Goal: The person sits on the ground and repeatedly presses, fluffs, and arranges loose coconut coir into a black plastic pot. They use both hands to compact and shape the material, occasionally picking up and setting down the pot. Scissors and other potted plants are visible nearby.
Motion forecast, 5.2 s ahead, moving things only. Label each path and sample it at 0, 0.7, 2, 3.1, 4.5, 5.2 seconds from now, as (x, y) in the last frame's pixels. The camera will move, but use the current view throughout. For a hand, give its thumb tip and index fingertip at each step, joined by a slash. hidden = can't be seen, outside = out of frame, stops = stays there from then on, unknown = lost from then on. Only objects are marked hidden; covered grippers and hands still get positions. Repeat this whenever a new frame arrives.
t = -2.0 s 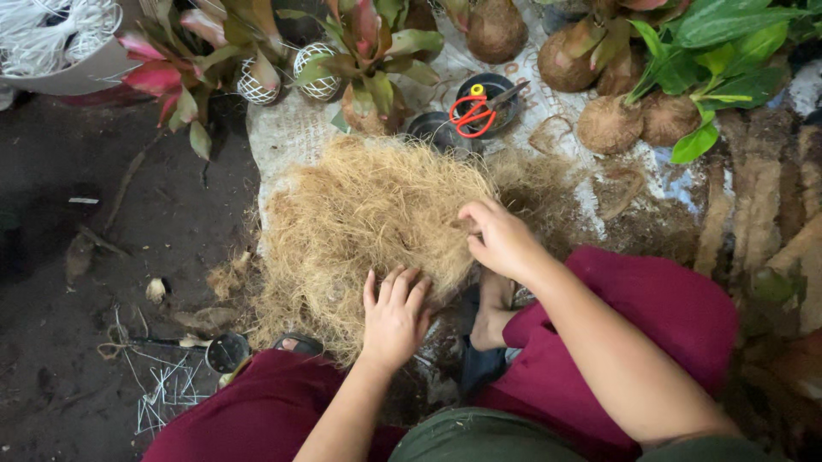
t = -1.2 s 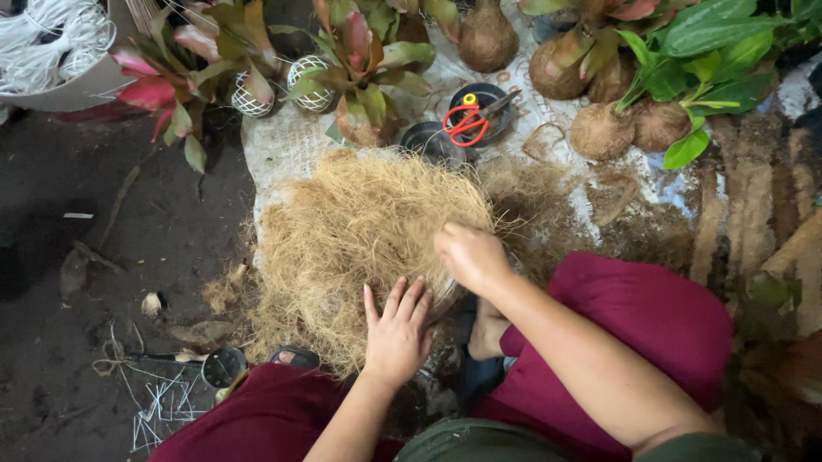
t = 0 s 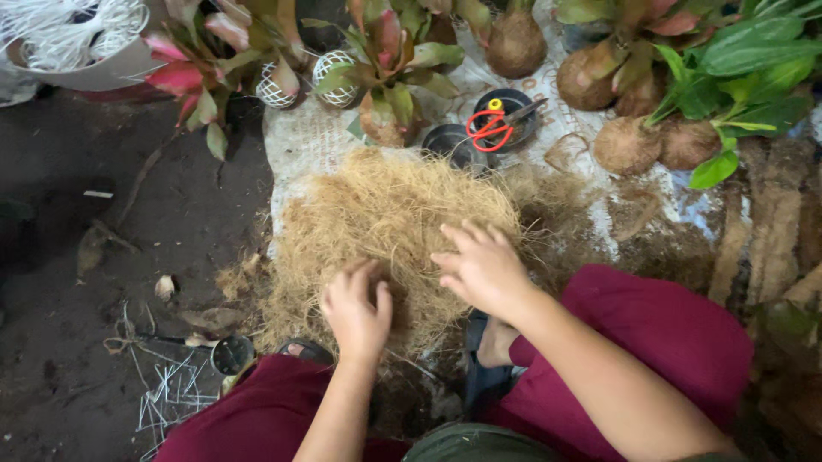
left hand: (385, 287)/(371, 262) (351, 283)/(332, 262) (343, 255)/(332, 225) (340, 242)/(337, 236) (339, 256)/(320, 238) (375, 260)/(359, 238)
right hand: (443, 285)/(430, 255) (394, 274)/(379, 251) (352, 242)/(352, 199) (356, 215)/(365, 208) (379, 224)/(375, 195) (412, 235)/(409, 211)

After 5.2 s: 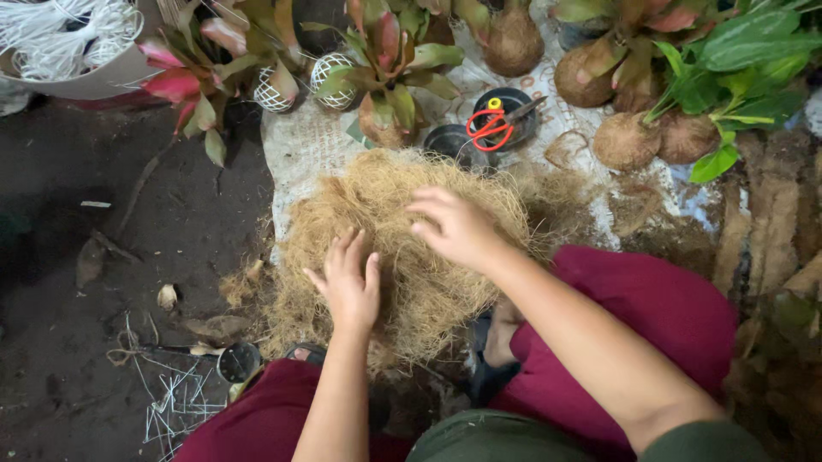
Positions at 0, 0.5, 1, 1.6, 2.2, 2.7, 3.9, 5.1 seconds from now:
left hand: (379, 254)/(362, 232) (453, 327)/(455, 280) (442, 323)/(433, 292) (429, 330)/(411, 288) (432, 330)/(421, 306) (325, 267)/(312, 252) (338, 261)/(314, 259) (383, 257)/(359, 229)
right hand: (416, 228)/(412, 204) (460, 228)/(456, 203) (479, 274)/(487, 259) (489, 267)/(493, 233) (475, 287)/(467, 263) (383, 301)/(368, 280) (363, 263)/(354, 239) (400, 292)/(395, 240)

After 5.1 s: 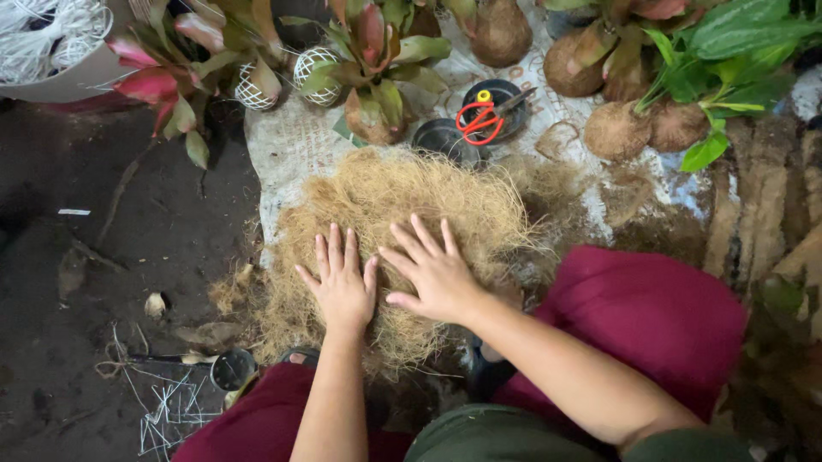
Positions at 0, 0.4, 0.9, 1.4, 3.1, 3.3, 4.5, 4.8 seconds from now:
large pile of golden coconut coir: (401, 250) (407, 252) (405, 238) stops
small clump of brown coir fibers: (276, 323) (276, 323) (276, 323) (276, 323) (268, 255) (242, 236) (373, 260) (393, 257)
left hand: (373, 257)/(348, 229) (312, 255)/(309, 239) (327, 284)/(325, 283) (314, 320)/(332, 311) (278, 271)/(269, 262) (240, 247)/(242, 239) (341, 282)/(340, 267) (369, 278)/(370, 271)
right hand: (392, 292)/(385, 240) (408, 283)/(400, 241) (417, 401)/(394, 362) (427, 421)/(413, 386) (511, 305)/(495, 298) (501, 305)/(479, 299) (428, 218)/(412, 211) (431, 187)/(420, 147)

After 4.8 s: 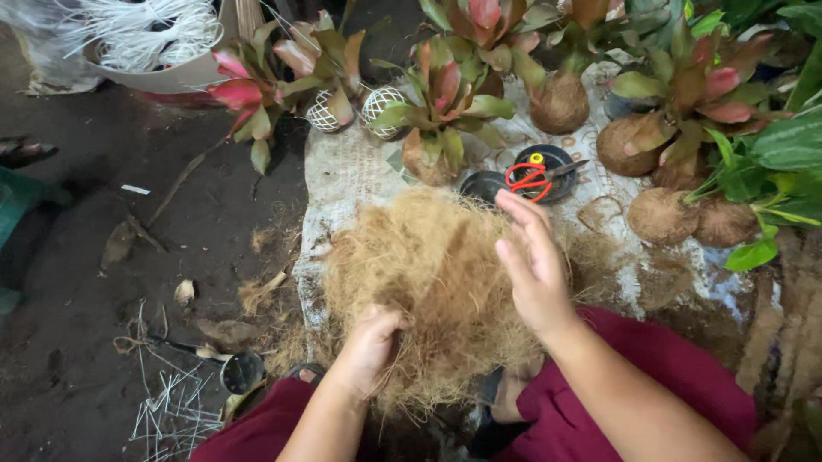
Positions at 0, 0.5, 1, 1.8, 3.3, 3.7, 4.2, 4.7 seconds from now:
small clump of brown coir fibers: (430, 302) (442, 287) (431, 283) (411, 287) (434, 283) (436, 283) (435, 292) (430, 283)
left hand: (405, 317)/(406, 311) (401, 306)/(397, 306) (434, 291)/(407, 261) (420, 302)/(430, 291) (440, 320)/(435, 315) (436, 318)/(427, 317) (412, 311)/(405, 313) (387, 296)/(383, 292)
right hand: (492, 251)/(488, 212) (577, 199)/(572, 190) (626, 207)/(626, 184) (439, 322)/(449, 310) (461, 303)/(455, 290) (453, 309)/(458, 312) (470, 288)/(468, 293) (547, 228)/(539, 229)

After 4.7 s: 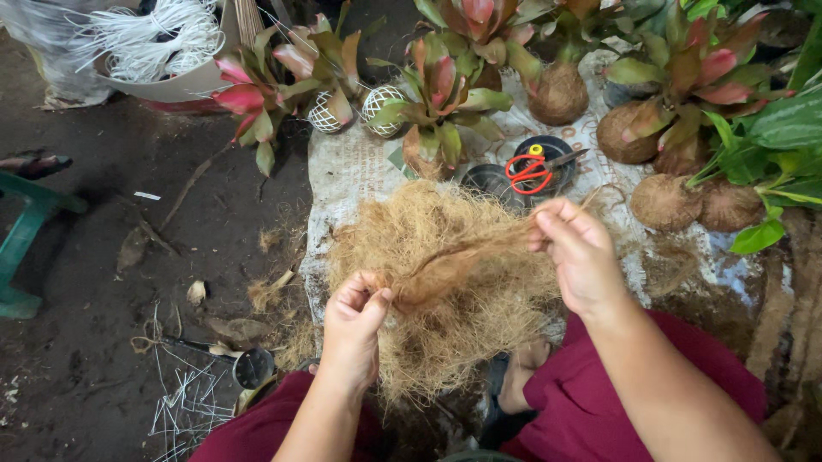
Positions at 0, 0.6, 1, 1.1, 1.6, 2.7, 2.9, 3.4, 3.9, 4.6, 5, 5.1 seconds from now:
small clump of brown coir fibers: (430, 276) (436, 290) (429, 283) (431, 282) (438, 287) (415, 290) (417, 291) (422, 291) (433, 280) (421, 292) (413, 295) (414, 296)
left hand: (388, 291)/(384, 287) (435, 314)/(427, 314) (405, 296)/(400, 296) (422, 305)/(416, 301) (410, 292)/(406, 294) (421, 302)/(418, 291) (423, 306)/(421, 287) (427, 309)/(421, 297) (420, 303)/(415, 286) (428, 304)/(427, 305) (418, 296)/(415, 291) (428, 304)/(423, 295)
right hand: (546, 218)/(538, 219) (451, 319)/(458, 312) (468, 293)/(472, 289) (455, 308)/(459, 300) (478, 283)/(480, 271) (455, 308)/(458, 295) (448, 315)/(453, 304) (448, 324)/(451, 306) (465, 294)/(459, 282) (453, 309)/(455, 301) (459, 295)/(463, 283) (447, 307)/(457, 298)

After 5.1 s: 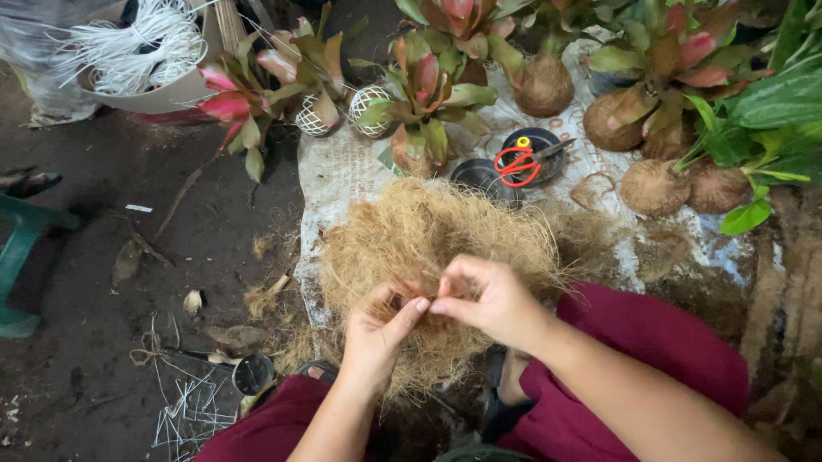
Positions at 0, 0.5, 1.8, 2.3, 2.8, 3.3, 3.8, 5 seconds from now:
large pile of golden coconut coir: (434, 272) (434, 272) (406, 286) (418, 274) (425, 270) (426, 271) (434, 274) (434, 273)
small clump of brown coir fibers: (408, 295) (328, 272) (269, 296) stops
left hand: (418, 303)/(413, 295) (324, 260)/(323, 268) (379, 260)/(358, 239) (370, 251)/(378, 251) (411, 267)/(414, 268) (397, 257)/(384, 243) (386, 292)/(373, 281) (365, 291)/(350, 268)
right hand: (437, 306)/(446, 296) (479, 251)/(489, 244) (455, 246)/(456, 193) (476, 210)/(470, 191) (457, 259)/(451, 231) (474, 265)/(476, 214) (448, 265)/(453, 249) (440, 296)/(431, 279)

